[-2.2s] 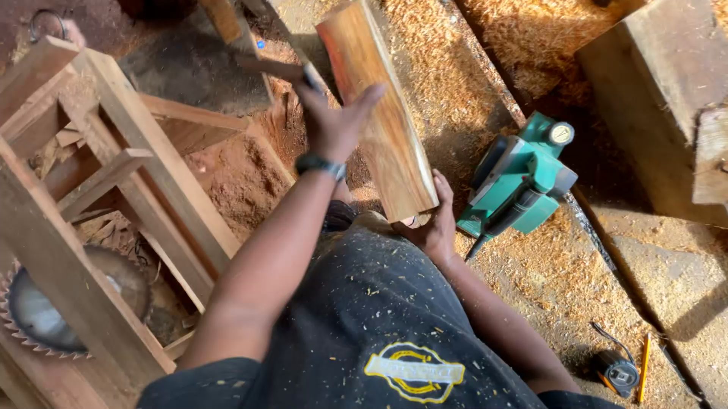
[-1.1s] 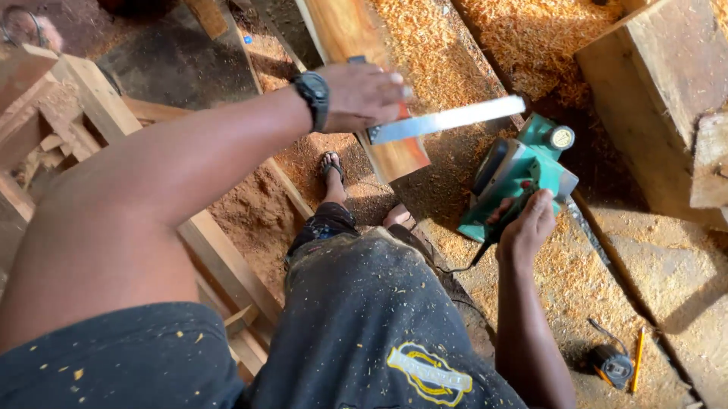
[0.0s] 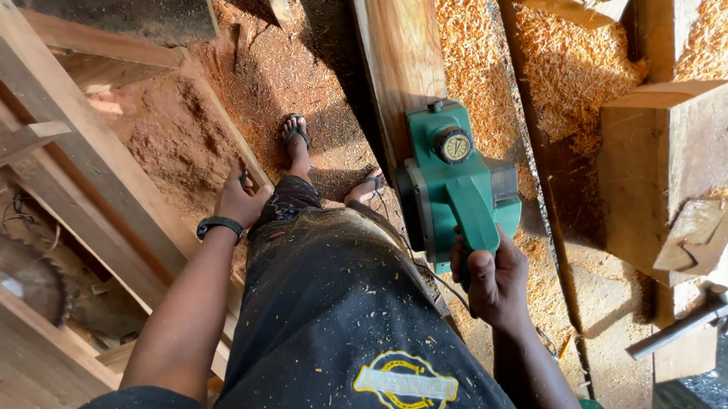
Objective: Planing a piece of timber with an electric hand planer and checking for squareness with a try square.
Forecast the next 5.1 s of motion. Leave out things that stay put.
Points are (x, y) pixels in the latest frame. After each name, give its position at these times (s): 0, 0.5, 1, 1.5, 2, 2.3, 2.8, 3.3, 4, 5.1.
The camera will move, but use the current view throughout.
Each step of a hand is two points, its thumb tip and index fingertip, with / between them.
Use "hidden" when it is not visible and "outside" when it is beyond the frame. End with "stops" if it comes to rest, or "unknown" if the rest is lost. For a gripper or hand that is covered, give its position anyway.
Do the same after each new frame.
green electric hand planer: (457, 187) (445, 130) (414, 41) (422, 163) (428, 209) (419, 178) (394, 111) (372, 41) (458, 231) (432, 91)
metal try square with black handle: (245, 176) (239, 173) (224, 192) (222, 196) (232, 176) (222, 184) (223, 183) (215, 193) (235, 176) (226, 173)
left hand: (267, 187)/(251, 189) (261, 185)/(245, 187) (248, 196)/(230, 200) (244, 203)/(230, 205) (252, 192)/(239, 194) (242, 196)/(229, 199) (243, 192)/(229, 196) (238, 200)/(224, 207) (256, 188)/(241, 188) (246, 189)/(231, 192)
right hand: (479, 254)/(453, 242) (469, 193)/(443, 190) (440, 34)/(420, 62) (452, 214)/(438, 228) (449, 283)/(429, 271) (438, 252)/(419, 245) (407, 164)/(395, 171) (378, 52)/(379, 82) (481, 291)/(459, 285) (454, 110)/(433, 130)

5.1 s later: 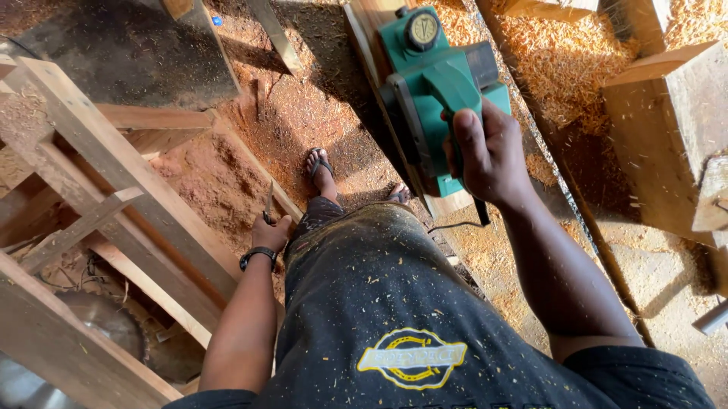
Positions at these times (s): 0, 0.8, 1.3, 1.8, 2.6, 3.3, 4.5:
planed timber block with red streak: (381, 62) (381, 62) (381, 62) (381, 62) (381, 62) (381, 62) (423, 115)
green electric hand planer: (441, 100) (461, 215) (444, 185) (409, 117) (479, 211) (452, 127) (579, 252)
metal try square with black handle: (268, 207) (264, 221) (271, 197) (260, 228) (265, 216) (264, 210) (348, 45)
left hand: (288, 218)/(275, 222) (283, 227)/(269, 230) (290, 210)/(279, 212) (280, 232)/(267, 236) (284, 222)/(271, 226) (287, 221)/(270, 225) (431, 72)/(364, 64)
right hand: (463, 111)/(448, 132) (486, 264)/(475, 265) (465, 234)/(453, 233) (417, 136)/(411, 152) (507, 258)/(488, 259) (469, 147)/(455, 161) (575, 256)/(577, 262)

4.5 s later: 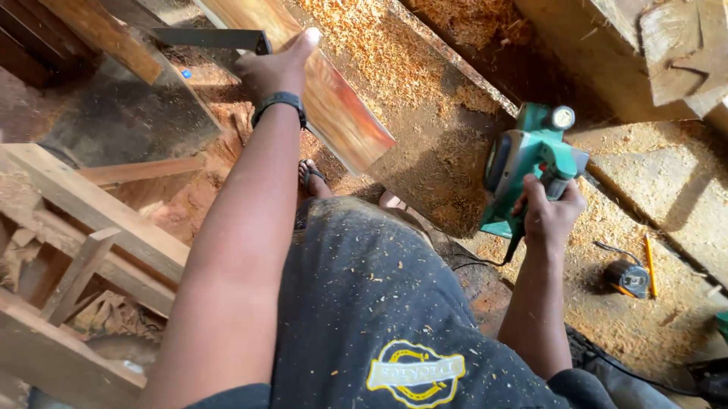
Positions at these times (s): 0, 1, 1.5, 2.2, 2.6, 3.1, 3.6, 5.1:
planed timber block with red streak: (313, 80) (291, 102) (274, 87) (222, 72) (224, 67) (239, 63) (254, 63) (267, 66)
metal try square with black handle: (222, 39) (377, 107) (203, 38) outside outside outside outside (190, 13)
left hand: (310, 37)/(254, 53) (333, 131)/(334, 121) (146, 104)/(180, 73) (193, 56)/(199, 50) (192, 53)/(202, 55) (199, 39)/(203, 37) (198, 20)/(202, 22) (194, 10)/(198, 8)
right hand: (528, 175)/(534, 182) (390, 195)/(439, 116) (348, 186)/(383, 131) (255, 177)/(296, 84) (254, 173)/(293, 81) (261, 179)/(301, 84) (270, 185)/(312, 89) (270, 188)/(308, 97)

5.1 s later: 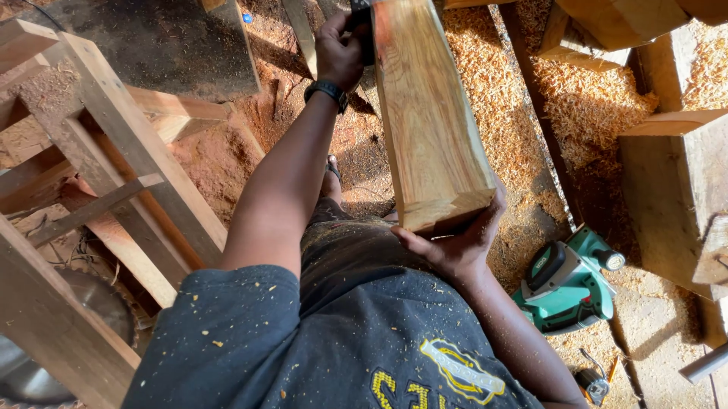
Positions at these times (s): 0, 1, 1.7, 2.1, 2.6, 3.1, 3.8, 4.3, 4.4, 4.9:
planed timber block with red streak: (430, 116) (432, 124) (433, 147) (433, 147) (433, 147) (433, 147) (433, 147) (433, 147) (433, 147) (422, 135)
green electric hand planer: (566, 284) (566, 284) (566, 284) (565, 282) (540, 254) (469, 185) (430, 87) (417, 45) (465, 69) (575, 275)
metal try square with black handle: (361, 17) (450, 76) (247, 137) (309, 160) (292, 187) (291, 189) (281, 160) (258, 132) (276, 118) (370, 78)
left hand: (368, 19)/(368, 15) (384, 133)/(385, 130) (326, 131)/(303, 146) (350, 183)/(332, 193) (326, 209)/(319, 216) (324, 204)/(312, 215) (316, 192)/(309, 201) (323, 181)/(310, 171) (345, 175)/(324, 151) (428, 109)/(403, 56)
right hand: (400, 235)/(488, 183) (395, 223)/(486, 174) (623, 315)/(636, 315) (620, 297)/(598, 290) (582, 294)/(555, 306) (486, 198)/(474, 232) (441, 71)/(429, 118) outside/(436, 56) (551, 45)/(526, 72) (629, 296)/(593, 308)

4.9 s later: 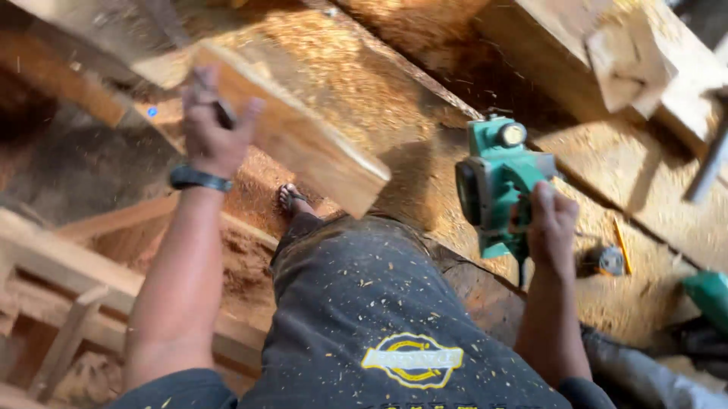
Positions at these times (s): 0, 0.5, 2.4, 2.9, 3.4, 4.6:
planed timber block with red streak: (290, 127) (308, 125) outside outside outside outside
green electric hand planer: (503, 187) (527, 206) (518, 214) stops
metal try square with black handle: (214, 100) (466, 120) (430, 98) stops
left hand: (260, 101)/(215, 68) (476, 181)/(459, 169) outside unknown
right hand: (543, 182)/(521, 210) (552, 205)/(529, 215) (314, 171)/(345, 152) (287, 219)/(318, 217) (271, 92)/(309, 91) outside

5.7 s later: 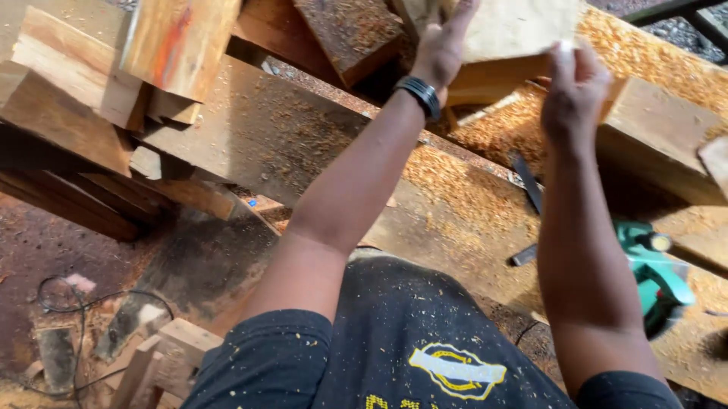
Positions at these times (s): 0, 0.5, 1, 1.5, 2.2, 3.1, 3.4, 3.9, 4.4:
green electric hand planer: (651, 276) (651, 276) (651, 276) (651, 276) (651, 276) (651, 276) (651, 276) (636, 279) (638, 287)
rough grey timber block: (518, 32) (467, 137) (384, 231) (397, 216) (406, 239) (386, 215) (379, 217) (379, 217) (401, 221)
left hand: (465, 1)/outside (453, 189)/(426, 147) (380, 253)/(362, 227) (326, 231)/(307, 204) (358, 229)/(325, 210) (353, 211)/(331, 179) (468, 281)/(465, 262) (497, 280)/(484, 245) (458, 262)/(420, 231)
right hand: (558, 47)/(542, 50) (513, 175)/(494, 155) (441, 273)/(446, 221) (510, 277)/(511, 233) (478, 276)/(501, 304) (454, 262)/(468, 246) (514, 269)/(508, 254) (690, 309)/(677, 302) (688, 291)/(652, 297)

